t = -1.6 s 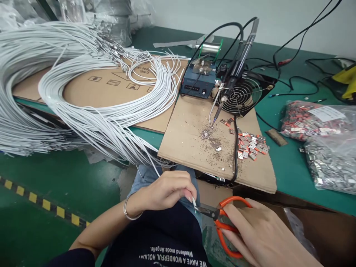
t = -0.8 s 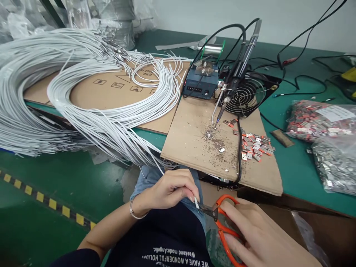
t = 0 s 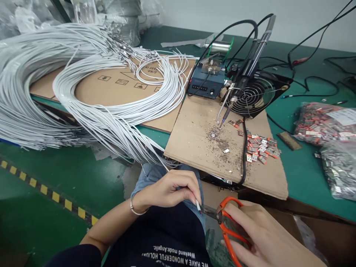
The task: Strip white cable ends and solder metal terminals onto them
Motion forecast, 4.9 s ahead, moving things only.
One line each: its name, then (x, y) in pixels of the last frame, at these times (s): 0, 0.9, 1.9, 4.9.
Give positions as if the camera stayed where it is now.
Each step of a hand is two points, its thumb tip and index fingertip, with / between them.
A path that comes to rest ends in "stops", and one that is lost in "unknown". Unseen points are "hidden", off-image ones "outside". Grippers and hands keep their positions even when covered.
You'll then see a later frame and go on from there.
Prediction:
orange-handled scissors: (224, 219) (228, 224) (251, 202) (262, 216)
single white cable: (198, 205) (203, 210) (207, 192) (200, 185)
left hand: (202, 199)/(197, 209) (209, 203)/(201, 212) (212, 195)/(204, 200) (204, 189)/(204, 192)
right hand: (236, 235)/(223, 222) (239, 241)/(229, 232) (215, 200)/(215, 194) (242, 221)/(237, 208)

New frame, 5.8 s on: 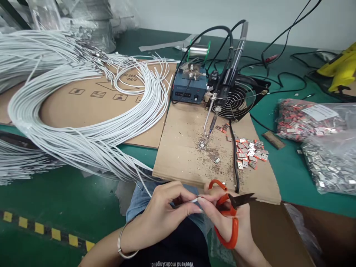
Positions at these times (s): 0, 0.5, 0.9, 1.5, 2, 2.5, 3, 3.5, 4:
orange-handled scissors: (229, 209) (230, 218) (231, 227) (235, 207) (215, 203) (205, 203) (205, 206) (201, 210) (220, 193)
single white cable: (195, 200) (198, 201) (199, 199) (199, 198) (183, 188) (186, 189) (183, 192) (173, 191) (186, 190)
left hand: (199, 209)/(197, 211) (198, 205)/(201, 213) (209, 205)/(198, 212) (204, 205)/(200, 213) (186, 190)/(193, 183) (188, 192)/(194, 185) (207, 213)/(185, 207) (202, 201)/(165, 203) (186, 190)/(188, 200)

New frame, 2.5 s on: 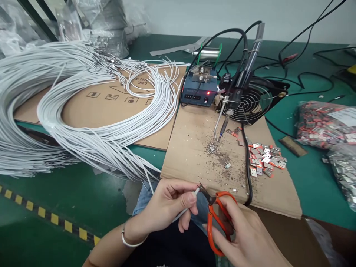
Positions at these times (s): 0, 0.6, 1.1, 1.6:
orange-handled scissors: (214, 209) (214, 212) (209, 216) (231, 200)
single white cable: (195, 193) (192, 196) (181, 194) (194, 194)
left hand: (197, 196)/(203, 190) (217, 220)/(193, 212) (212, 206)/(173, 206) (195, 194)/(196, 205)
right hand: (215, 223)/(213, 214) (214, 219)/(212, 216) (198, 220)/(197, 218) (200, 201)/(200, 194)

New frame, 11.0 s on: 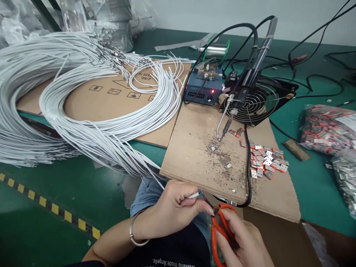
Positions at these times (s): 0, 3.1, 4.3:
orange-handled scissors: (217, 220) hidden (333, 197)
single white cable: (193, 196) (214, 193) (214, 189)
left hand: (215, 206)/(180, 208) (222, 198)/(214, 201) (227, 197)/(210, 200)

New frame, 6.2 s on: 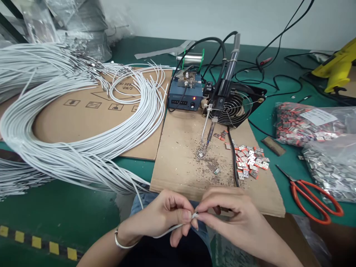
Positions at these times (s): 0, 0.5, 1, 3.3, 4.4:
single white cable: (192, 217) (194, 226) (191, 206) (169, 179) (159, 159)
small flat brown block: (274, 146) (274, 146) (274, 146) (277, 142) (223, 158)
left hand: (200, 215)/(194, 230) (200, 224)/(194, 239) (194, 212)/(192, 218) (172, 184)/(173, 186) (161, 159)/(162, 161)
right hand: (195, 218)/(193, 222) (196, 227)/(206, 238) (202, 207)/(204, 201) (275, 143)/(276, 149) (222, 152)/(219, 154)

